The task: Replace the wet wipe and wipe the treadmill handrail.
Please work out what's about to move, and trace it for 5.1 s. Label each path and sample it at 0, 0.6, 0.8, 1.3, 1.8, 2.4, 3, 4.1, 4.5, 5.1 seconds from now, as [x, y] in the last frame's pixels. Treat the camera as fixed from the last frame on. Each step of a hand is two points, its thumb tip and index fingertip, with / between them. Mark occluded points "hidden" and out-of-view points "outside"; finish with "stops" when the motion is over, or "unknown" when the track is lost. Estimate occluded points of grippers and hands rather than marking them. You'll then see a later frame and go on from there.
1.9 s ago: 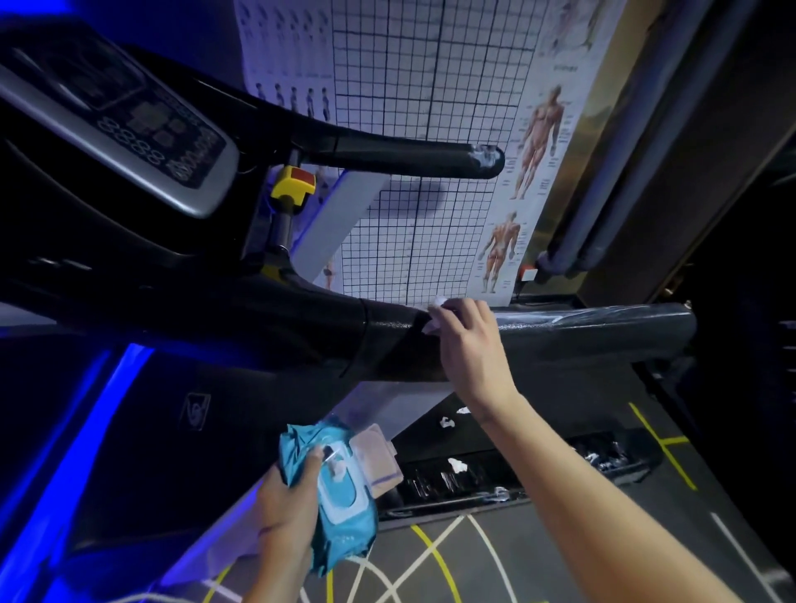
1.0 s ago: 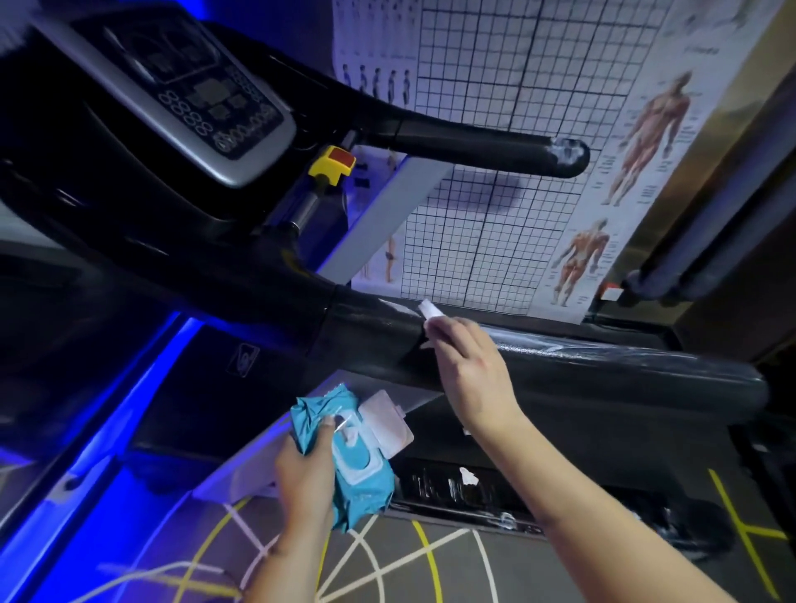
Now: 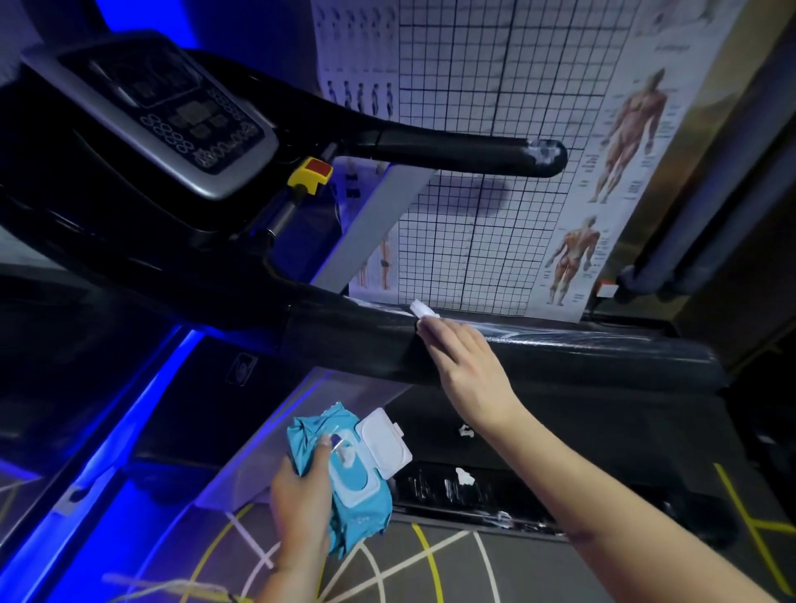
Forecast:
teal wet wipe pack with white flip lid: [348, 477] [392, 464] [397, 468] [421, 483] [452, 487] [419, 512] [437, 495] [488, 475] [500, 471] [512, 470]
small crumpled white wipe: [423, 311] [501, 316] [525, 311] [482, 363] [542, 321] [448, 373] [482, 357] hidden hidden hidden
left hand: [323, 439]/[320, 444] [368, 427]/[365, 435] [370, 432]/[368, 441] [391, 445]/[389, 455] [424, 449]/[423, 454] [388, 480]/[384, 483] [408, 458]/[408, 465] [465, 432]/[461, 444] [476, 431]/[474, 441] [495, 428]/[485, 437]
right hand: [436, 346]/[430, 321] [524, 350]/[512, 325] [548, 335]/[535, 315] [494, 360]/[488, 345] [561, 329]/[552, 310] [455, 379]/[447, 375] [491, 367]/[476, 357] [535, 350]/[527, 330] [643, 355]/[613, 331] [591, 369]/[571, 338]

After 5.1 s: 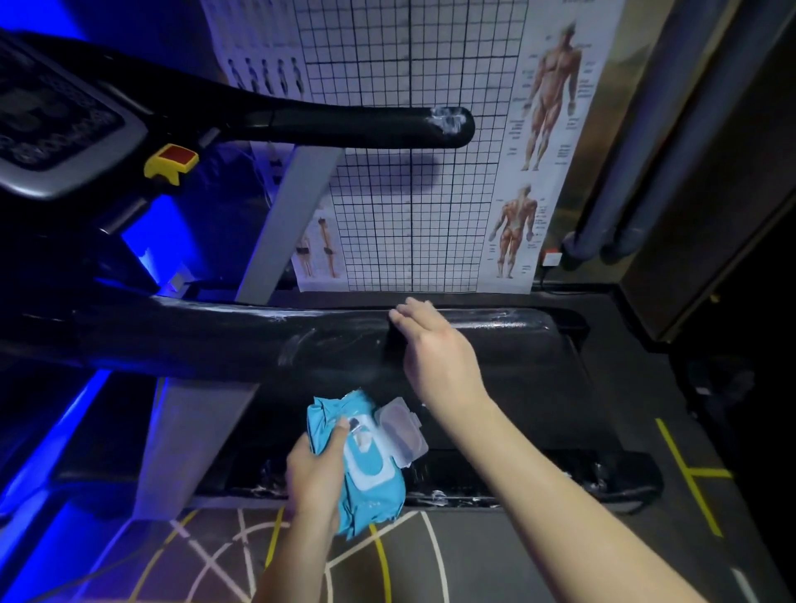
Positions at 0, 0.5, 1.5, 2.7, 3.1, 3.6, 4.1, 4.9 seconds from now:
teal wet wipe pack with white flip lid: [363, 460] [376, 467] [262, 511] [250, 515] [254, 521] [239, 510] [199, 500] [186, 486]
small crumpled white wipe: hidden hidden [268, 313] [262, 328] [287, 358] [309, 364] [277, 357] [332, 318]
left hand: [344, 419]/[340, 429] [358, 424]/[355, 435] [232, 472]/[234, 479] [220, 480]/[219, 482] [222, 486]/[221, 488] [201, 477]/[202, 479] [175, 458]/[178, 462] [183, 442]/[176, 449]
right hand: [422, 349]/[399, 318] [551, 326]/[532, 302] [300, 332]/[277, 302] [275, 357]/[267, 330] [292, 381]/[297, 369] [302, 371]/[320, 373] [265, 370]/[274, 369] [334, 329]/[340, 338]

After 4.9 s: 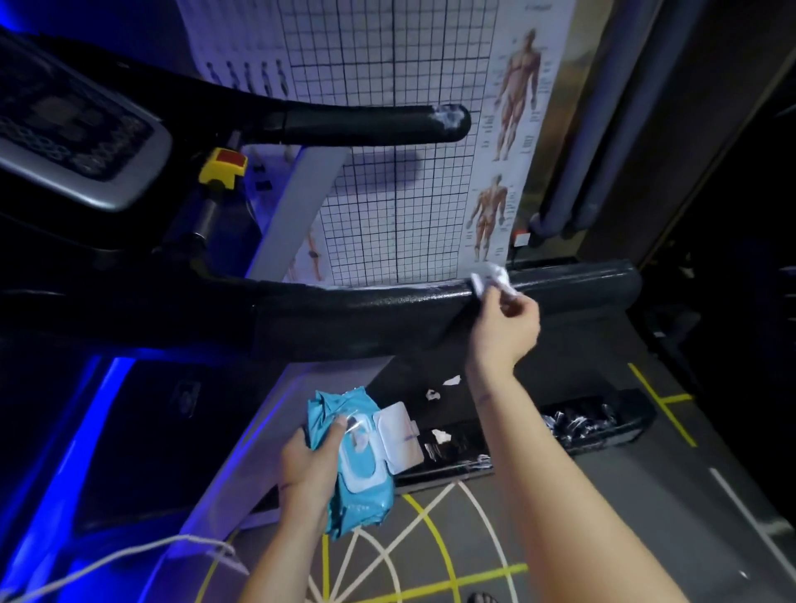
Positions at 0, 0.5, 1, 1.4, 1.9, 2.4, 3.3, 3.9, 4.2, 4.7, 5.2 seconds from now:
teal wet wipe pack with white flip lid: [358, 459] [384, 461] [391, 463] [393, 458] [394, 460] [377, 451] [241, 461] [249, 434] [287, 430] [293, 388] [332, 369]
small crumpled white wipe: [491, 280] [488, 298] [506, 309] [526, 257] [516, 374] [462, 268] [300, 277] [312, 288] [380, 288] [371, 291] [444, 278]
left hand: [342, 421]/[336, 429] [369, 423]/[362, 431] [375, 423]/[365, 428] [380, 416]/[370, 424] [375, 422]/[368, 427] [360, 411]/[353, 424] [204, 423]/[202, 418] [195, 407]/[197, 411] [238, 402]/[232, 403] [251, 368]/[242, 374] [299, 354]/[292, 359]
right hand: [496, 288]/[500, 295] [495, 300]/[498, 307] [511, 314]/[516, 319] [519, 266]/[524, 267] [521, 382]/[517, 380] [472, 282]/[470, 274] [320, 280]/[311, 289] [348, 285]/[323, 301] [413, 277]/[388, 296] [400, 289]/[373, 309] [448, 268]/[447, 282]

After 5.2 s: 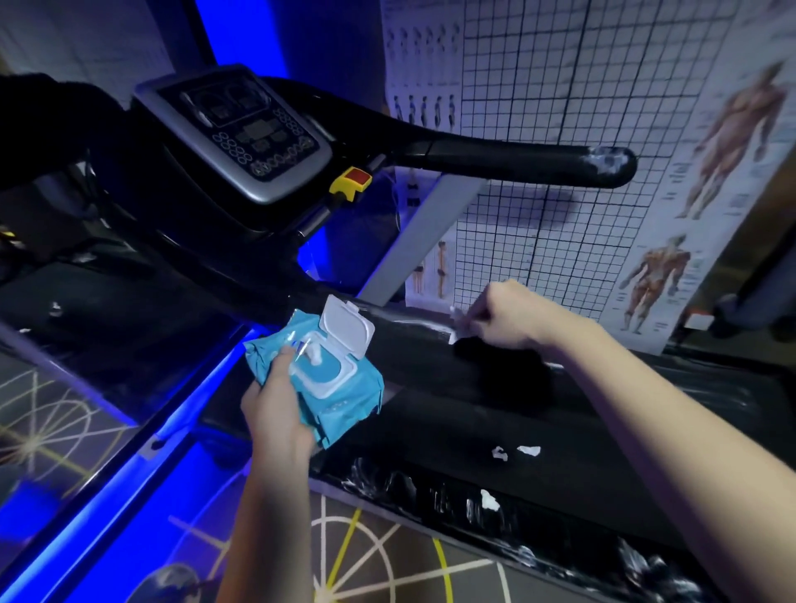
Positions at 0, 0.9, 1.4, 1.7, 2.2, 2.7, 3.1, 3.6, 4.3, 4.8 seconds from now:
teal wet wipe pack with white flip lid: [322, 372] [320, 401] [306, 407] [322, 403] [339, 409] [354, 424] [367, 431] [388, 443] [404, 430] [413, 420]
small crumpled white wipe: [456, 327] [388, 280] [332, 303] [379, 312] [441, 331] [422, 333] [491, 347] [488, 349] [540, 349] [573, 348]
left hand: [294, 347]/[296, 350] [289, 382]/[291, 392] [272, 391]/[276, 401] [291, 385]/[294, 396] [311, 390]/[311, 399] [322, 398]/[321, 416] [338, 408]/[333, 418] [359, 419]/[357, 424] [378, 398]/[379, 399] [392, 388]/[391, 391]
right hand: [461, 318]/[462, 332] [396, 290]/[394, 266] [352, 299]/[337, 312] [394, 309]/[373, 314] [444, 322]/[428, 326] [436, 331]/[418, 330] [500, 331]/[486, 343] [468, 336]/[471, 341] [511, 342]/[509, 338] [539, 339]/[530, 336]

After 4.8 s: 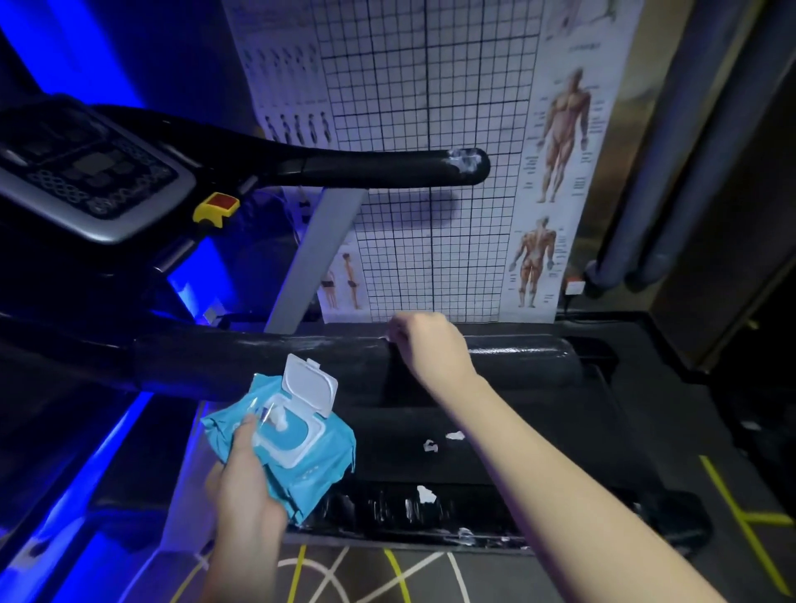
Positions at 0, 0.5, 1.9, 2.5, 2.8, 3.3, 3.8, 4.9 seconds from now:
teal wet wipe pack with white flip lid: [287, 439] [293, 442] [255, 519] [300, 521] [314, 524] [296, 528] [291, 518] [320, 519]
small crumpled white wipe: [389, 336] [472, 308] [372, 486] [401, 429] stops
large white wet wipe sheet: hidden hidden hidden hidden hidden [302, 499] [300, 491] [335, 474]
left hand: [258, 412]/[262, 415] [263, 414]/[269, 419] [223, 499]/[229, 503] [274, 489]/[278, 495] [289, 483]/[293, 482] [275, 477]/[278, 479] [267, 468]/[265, 478] [289, 485]/[316, 476]
right hand: [398, 332]/[392, 331] [476, 303]/[475, 302] [396, 480]/[398, 486] [423, 464]/[430, 445] [367, 466]/[381, 491] [302, 510]/[306, 494] [310, 485]/[325, 492] [346, 453]/[339, 433]

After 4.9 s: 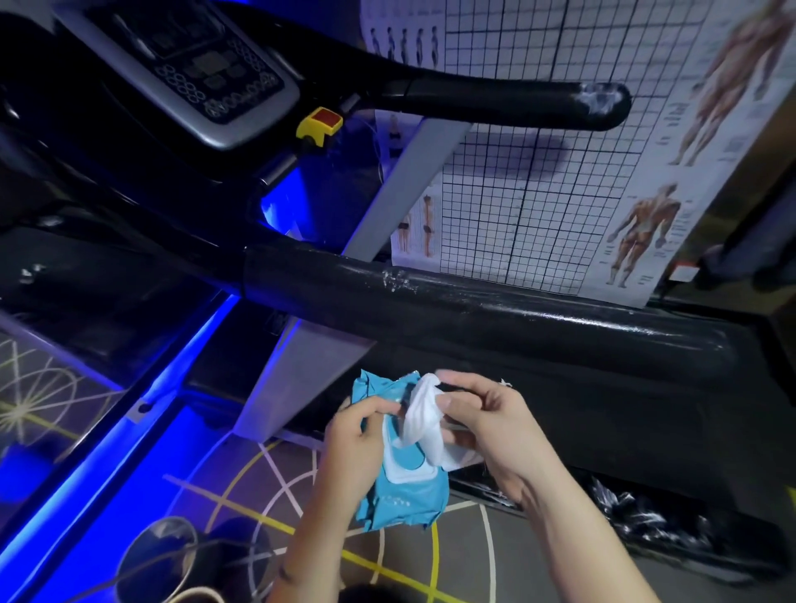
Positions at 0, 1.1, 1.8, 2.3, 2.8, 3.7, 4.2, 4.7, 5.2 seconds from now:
teal wet wipe pack with white flip lid: [400, 455] [404, 458] [391, 469] [372, 450] [378, 448] [392, 444] [359, 437] [346, 428] [343, 426]
large white wet wipe sheet: [425, 418] [422, 440] [407, 460] [420, 400] [410, 409] [416, 408] [398, 412] [390, 391] [397, 388]
left hand: [372, 416]/[403, 414] [403, 409]/[409, 423] [400, 425]/[399, 429] [352, 411]/[352, 420] [350, 406]/[356, 409] [381, 395]/[381, 404] [334, 387]/[338, 400] [312, 393]/[319, 401] [303, 389]/[309, 395]
right hand: [439, 400]/[434, 378] [435, 394]/[445, 381] [405, 429]/[417, 389] [490, 374]/[492, 339] [443, 363]/[448, 330] [436, 358]/[432, 326] [408, 415]/[430, 370] [467, 361]/[463, 368] [495, 344]/[485, 345]

